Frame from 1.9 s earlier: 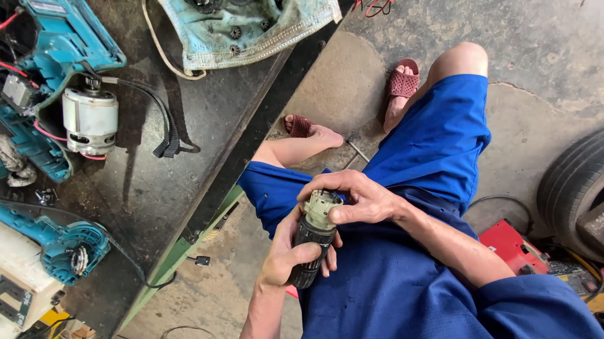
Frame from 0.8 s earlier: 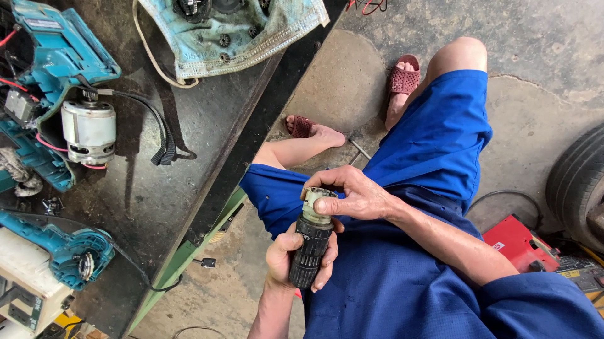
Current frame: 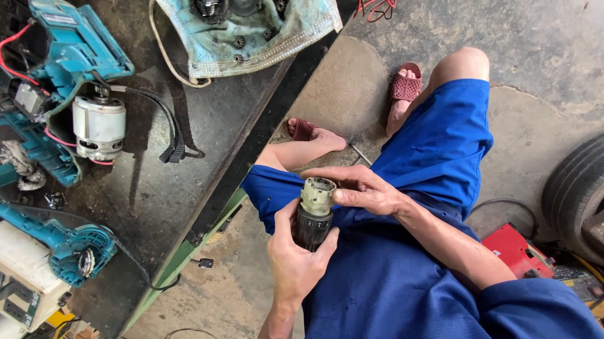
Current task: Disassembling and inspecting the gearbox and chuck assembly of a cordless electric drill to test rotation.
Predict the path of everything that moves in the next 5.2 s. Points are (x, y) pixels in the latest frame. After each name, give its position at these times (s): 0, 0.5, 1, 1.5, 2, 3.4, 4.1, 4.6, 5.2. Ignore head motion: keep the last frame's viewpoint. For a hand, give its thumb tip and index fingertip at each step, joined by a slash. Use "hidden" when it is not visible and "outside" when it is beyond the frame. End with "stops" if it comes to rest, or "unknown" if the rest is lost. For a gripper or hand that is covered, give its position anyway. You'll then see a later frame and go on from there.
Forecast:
black and cream drill gearbox and chuck assembly: (312, 218) (313, 213) (311, 215) (318, 216) (316, 218) (316, 228) (331, 219) (337, 221) (336, 223)
left hand: (336, 231)/(304, 200) (323, 214)/(296, 202) (290, 217)/(290, 212) (322, 215)/(299, 212) (329, 230)/(300, 199) (333, 240)/(305, 214) (351, 223)/(317, 206) (362, 224)/(328, 217) (359, 231)/(337, 207)
right hand: (335, 197)/(305, 175) (338, 205)/(305, 168) (336, 224)/(311, 182) (334, 229)/(299, 174) (332, 224)/(305, 198) (340, 231)/(319, 205) (331, 185)/(326, 203) (335, 189)/(334, 202) (339, 186)/(336, 200)

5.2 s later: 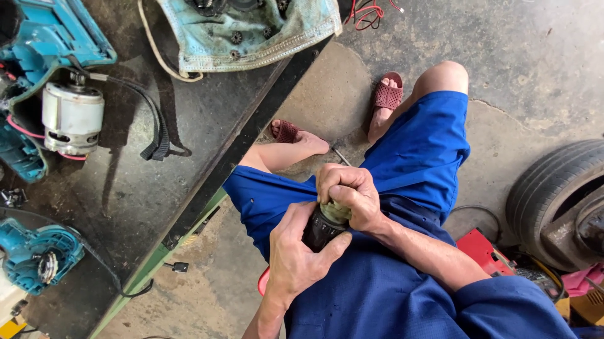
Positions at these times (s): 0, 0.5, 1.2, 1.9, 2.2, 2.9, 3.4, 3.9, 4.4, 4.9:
black and cream drill gearbox and chuck assembly: (325, 226) (324, 226) (324, 214) (267, 209) (269, 199) (297, 206) (298, 226) (308, 228) (312, 223) (284, 247)
left hand: (348, 234)/(325, 210) (344, 233)/(320, 215) (340, 228)/(324, 201) (288, 215)/(269, 200) (292, 191)/(257, 182) (309, 219)/(272, 203) (328, 236)/(303, 202) (329, 236)/(306, 201) (319, 223)/(315, 207) (308, 220)/(303, 207)
right hand: (330, 189)/(325, 203) (324, 194)/(323, 208) (347, 164)/(322, 195) (317, 206)/(302, 184) (305, 241)/(296, 201) (313, 239)/(300, 220) (324, 242)/(299, 200) (309, 224)/(318, 222) (328, 211)/(339, 217) (320, 211)/(317, 197)

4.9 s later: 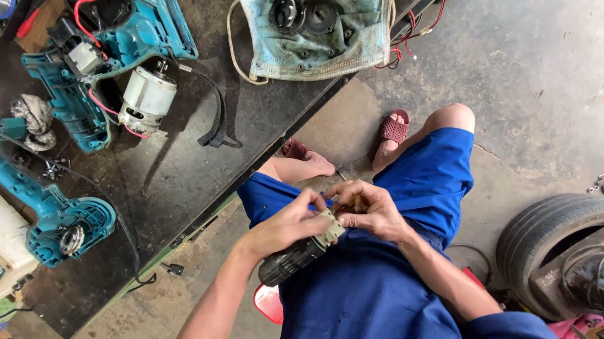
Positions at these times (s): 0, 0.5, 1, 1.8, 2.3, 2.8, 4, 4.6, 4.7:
black and cream drill gearbox and chuck assembly: (302, 249) (300, 257) (315, 256) (305, 260) stops
left hand: (330, 224)/(323, 213) (267, 286)/(300, 241) (267, 289)/(316, 246) (244, 269)/(303, 251) (264, 264)/(302, 247) (273, 280)/(302, 254) (260, 281)/(299, 263) (241, 264)/(297, 257) (241, 265)/(296, 258)
right hand: (338, 219)/(337, 206) (336, 233)/(325, 230) (349, 230)/(346, 231) (345, 247)/(338, 240) (336, 234)/(344, 243) (348, 246)/(337, 240) (342, 252)/(338, 248) (353, 248)/(339, 241) (353, 249)/(338, 240)

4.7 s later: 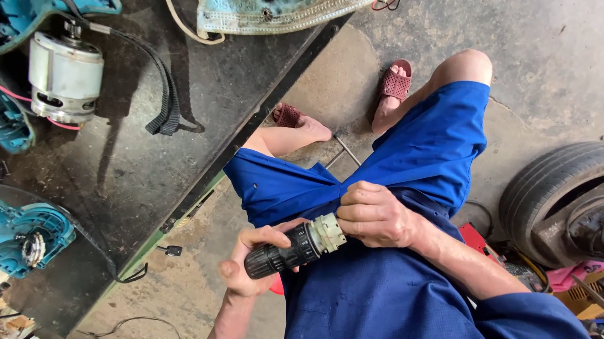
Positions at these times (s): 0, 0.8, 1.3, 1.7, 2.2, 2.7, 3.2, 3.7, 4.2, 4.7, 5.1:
black and cream drill gearbox and chuck assembly: (296, 247) (315, 228) (325, 226) (325, 207) (327, 213) (304, 218) (304, 240) (312, 249) (306, 253) (301, 247) (298, 251)
left hand: (224, 265)/(289, 247) (326, 250)/(311, 206) (353, 230)/(319, 221) (328, 196)/(322, 193) (349, 235)/(330, 220) (312, 240)/(303, 199) (239, 258)/(303, 224) (232, 246)/(311, 231) (231, 286)/(306, 247) (219, 274)/(298, 241) (209, 270)/(294, 244)
right hand: (352, 235)/(336, 223) (338, 185)/(326, 196) (339, 199)/(333, 207) (334, 178)/(331, 191) (336, 188)/(327, 198) (352, 206)/(334, 189) (350, 224)/(340, 216) (353, 237)/(345, 228) (349, 236)/(343, 226) (340, 219)/(355, 231) (348, 242)/(339, 233)

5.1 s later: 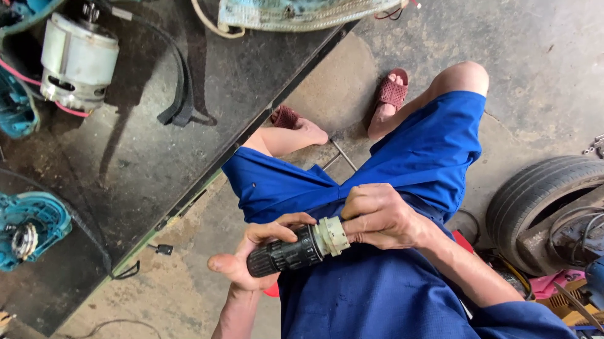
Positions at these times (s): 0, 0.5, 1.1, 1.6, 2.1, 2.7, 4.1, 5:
black and cream drill gearbox and chuck assembly: (299, 248) (303, 249) (299, 246) (297, 248) (296, 243) (296, 246) (316, 247) (304, 240)
left hand: (209, 265)/(294, 242) (211, 241)/(296, 239) (220, 260)/(296, 242) (204, 250)/(288, 238) (217, 252)/(289, 234) (209, 251)/(288, 235) (335, 267)/(328, 237) (325, 259)/(299, 218)
right hand: (349, 240)/(339, 232) (355, 238)/(349, 235) (338, 231)/(353, 235) (359, 241)/(342, 229) (339, 224)/(347, 232) (345, 234)/(338, 223) (333, 264)/(329, 233) (328, 241)/(328, 235)

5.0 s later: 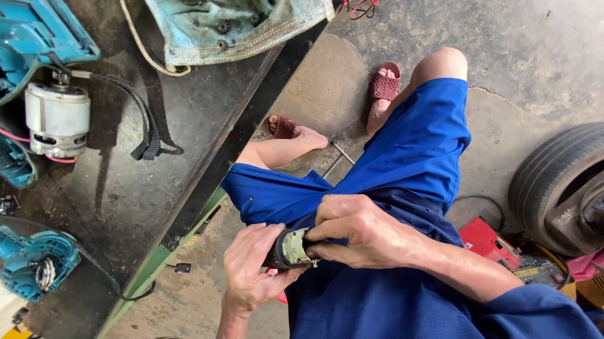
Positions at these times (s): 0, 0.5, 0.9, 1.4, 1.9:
black and cream drill gearbox and chuck assembly: (286, 250) (288, 255) (286, 251) (288, 262) (277, 261)
left hand: (311, 265)/(282, 229) (313, 278)/(292, 232) (310, 268)/(287, 229) (317, 280)/(298, 235) (306, 279)/(295, 232)
right hand: (306, 248)/(306, 242) (320, 241)/(316, 256) (310, 252)/(311, 242) (311, 270)/(312, 263) (316, 270)/(311, 259)

